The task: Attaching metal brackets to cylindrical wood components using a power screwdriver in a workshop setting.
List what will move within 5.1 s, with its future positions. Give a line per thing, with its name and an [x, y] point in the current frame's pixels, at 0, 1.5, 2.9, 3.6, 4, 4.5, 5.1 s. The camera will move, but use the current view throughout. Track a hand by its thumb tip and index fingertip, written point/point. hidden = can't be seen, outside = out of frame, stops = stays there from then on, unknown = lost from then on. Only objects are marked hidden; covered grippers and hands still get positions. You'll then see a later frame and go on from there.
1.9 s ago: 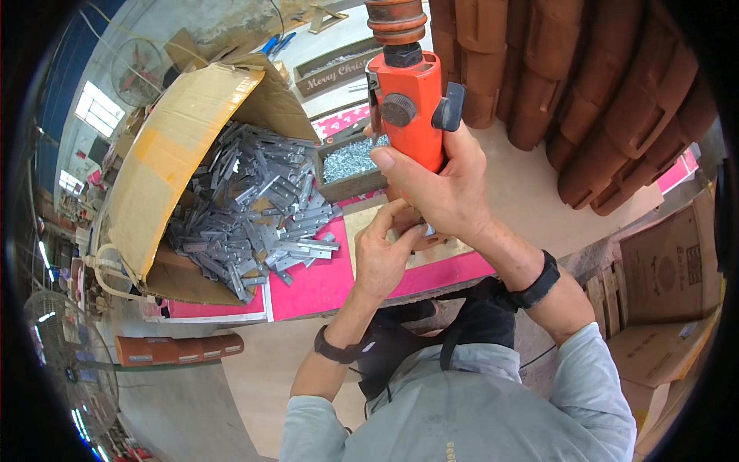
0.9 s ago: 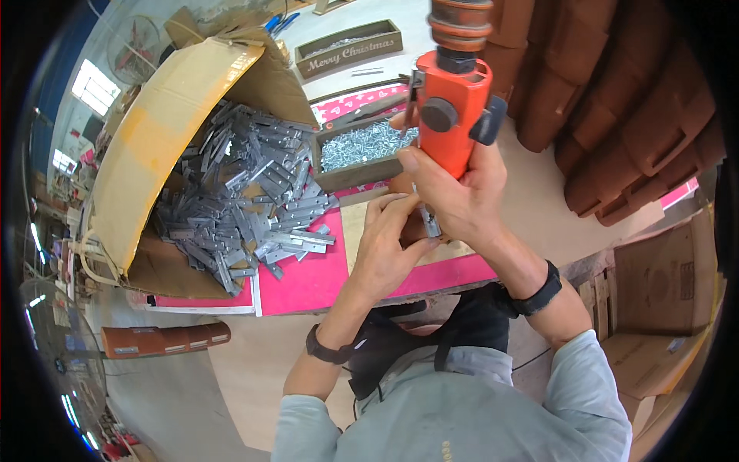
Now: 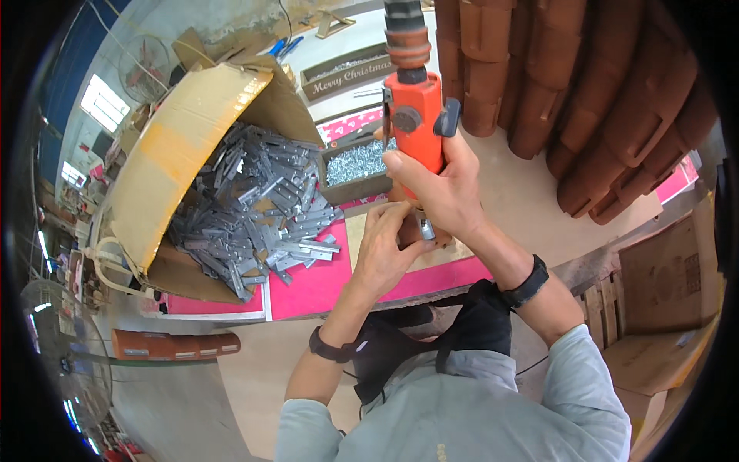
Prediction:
orange power screwdriver: [417, 122] [483, 138] [479, 145] [469, 139] [468, 131] [465, 126] [412, 75]
small silver screw: hidden hidden hidden hidden hidden [358, 147] [410, 197]
left hand: [428, 247]/[414, 203] [368, 224]/[355, 195] [433, 245]/[422, 208] [424, 232]/[409, 194] [369, 166]/[365, 158] [360, 158]/[353, 156] [403, 206]/[405, 192]
right hand: [388, 160]/[401, 121] [456, 165]/[464, 128] [446, 173]/[461, 136] [440, 169]/[452, 130] [435, 161]/[449, 126] [431, 157]/[448, 123] [375, 108]/[393, 80]

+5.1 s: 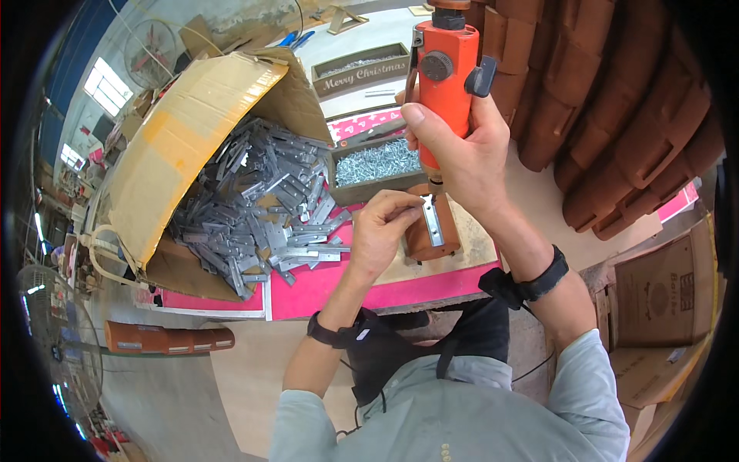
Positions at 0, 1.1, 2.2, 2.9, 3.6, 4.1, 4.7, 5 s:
orange power screwdriver: [446, 83] [428, 96] [450, 113] [465, 96] [499, 116] [499, 113] [461, 107] [459, 109]
small silver screw: hidden hidden hidden hidden hidden [367, 157] [420, 229] [434, 232]
left hand: [415, 212]/[419, 198] [423, 209]/[418, 183] [439, 234]/[428, 197] [423, 207]/[414, 174] [375, 167]/[375, 165] [363, 159]/[360, 157] [415, 234]/[418, 218] [429, 239]/[425, 212]
right hand: [406, 113]/[425, 85] [395, 124]/[417, 98] [408, 141]/[426, 111] [423, 122]/[442, 96] [464, 138]/[479, 112] [462, 136]/[476, 112] [420, 141]/[440, 115] [420, 144]/[434, 116]

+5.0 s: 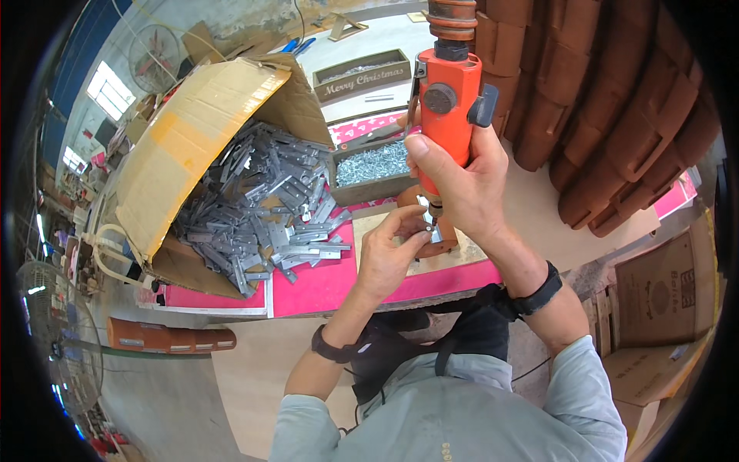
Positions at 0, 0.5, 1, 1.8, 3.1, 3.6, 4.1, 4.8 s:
orange power screwdriver: [448, 109] [445, 112] [436, 119] [433, 133] [456, 117] [513, 146] [487, 147] [492, 151]
left hand: [426, 235]/[422, 210] [427, 232]/[425, 209] [426, 231]/[424, 209] [428, 236]/[425, 213] [437, 252]/[433, 213] [431, 241]/[435, 210] [429, 260]/[421, 208] [330, 224]/[326, 213]
right hand: [412, 142]/[426, 115] [407, 147]/[427, 117] [400, 152]/[425, 121] [403, 164]/[425, 135] [424, 160]/[443, 122] [477, 171]/[492, 140] [462, 173]/[469, 139] [466, 176]/[472, 142]

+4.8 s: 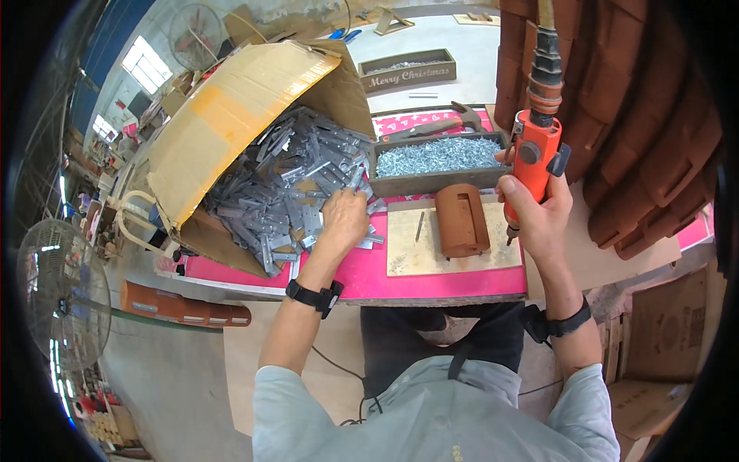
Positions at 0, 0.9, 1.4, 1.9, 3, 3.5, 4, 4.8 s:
orange power screwdriver: [533, 158] [535, 158] [536, 158] [537, 158] [507, 99] [485, 95] [476, 99] [466, 108]
metal bracket: [356, 181] [473, 235] [469, 220] stops
left hand: [364, 214]/[360, 202] [469, 268]/[470, 255] [456, 224]/[449, 193] [424, 169]/[422, 164] [447, 209]/[452, 197] [462, 217]/[460, 195] [461, 211]/[461, 188] [456, 208]/[456, 189]

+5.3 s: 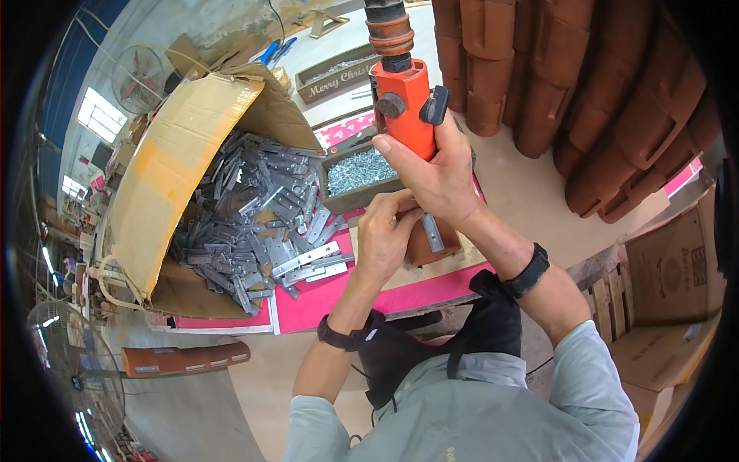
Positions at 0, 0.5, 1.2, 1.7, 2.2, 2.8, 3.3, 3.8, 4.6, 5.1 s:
orange power screwdriver: [405, 112] [422, 113] [440, 116] [466, 97] [487, 120] [430, 111] [418, 117] [419, 122] [419, 127] [421, 130]
small silver screw: hidden hidden hidden hidden hidden [409, 228] [425, 233] [431, 233] hidden hidden
left hand: [418, 211]/[415, 193] [434, 238]/[421, 189] [438, 239]/[420, 191] [372, 175]/[369, 164] [364, 174]/[359, 169] [402, 233]/[405, 218] [423, 240]/[421, 219] [428, 242]/[425, 223] [426, 236]/[423, 216] [424, 236]/[420, 217]
right hand: [377, 143]/[402, 111] [387, 146]/[410, 115] [400, 148]/[416, 118] [431, 129]/[446, 97] [455, 150]/[469, 118] [394, 156]/[411, 115] [381, 163]/[401, 122] [382, 169]/[402, 124] [382, 169]/[409, 127] [387, 171]/[412, 129]

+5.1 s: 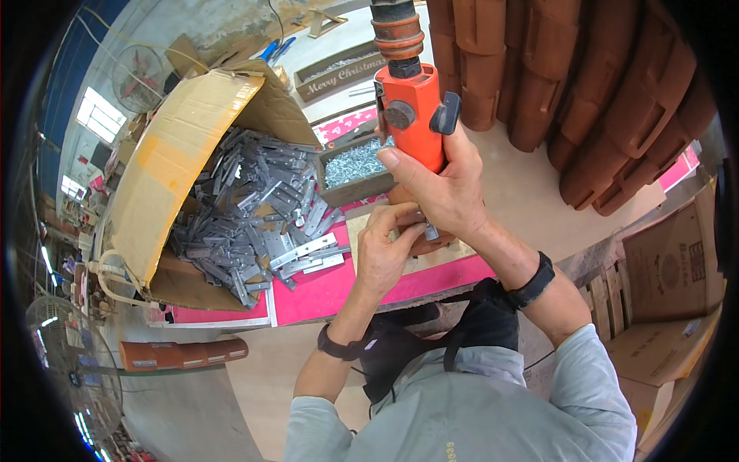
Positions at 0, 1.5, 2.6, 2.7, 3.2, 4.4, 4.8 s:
orange power screwdriver: [412, 119] [464, 124] [439, 95] [465, 105] [511, 159] [516, 135] [524, 139]
brown wooden cylinder: [421, 223] [415, 215] [421, 219] [424, 219] [409, 223] [253, 352] [255, 343]
metal bracket: [428, 226] [428, 226] [424, 218] [426, 216] [416, 218] [261, 352] [261, 340]
left hand: [419, 227]/[415, 208] [438, 252]/[408, 190] [434, 252]/[405, 190] [431, 250]/[403, 190] [429, 246]/[416, 185] [246, 351]/[259, 352] [245, 340]/[258, 340]
right hand: [381, 158]/[404, 119] [421, 157]/[430, 129] [410, 145]/[425, 105] [436, 154]/[451, 109] [493, 199]/[505, 165] [504, 134]/[502, 113] [505, 142]/[505, 120]

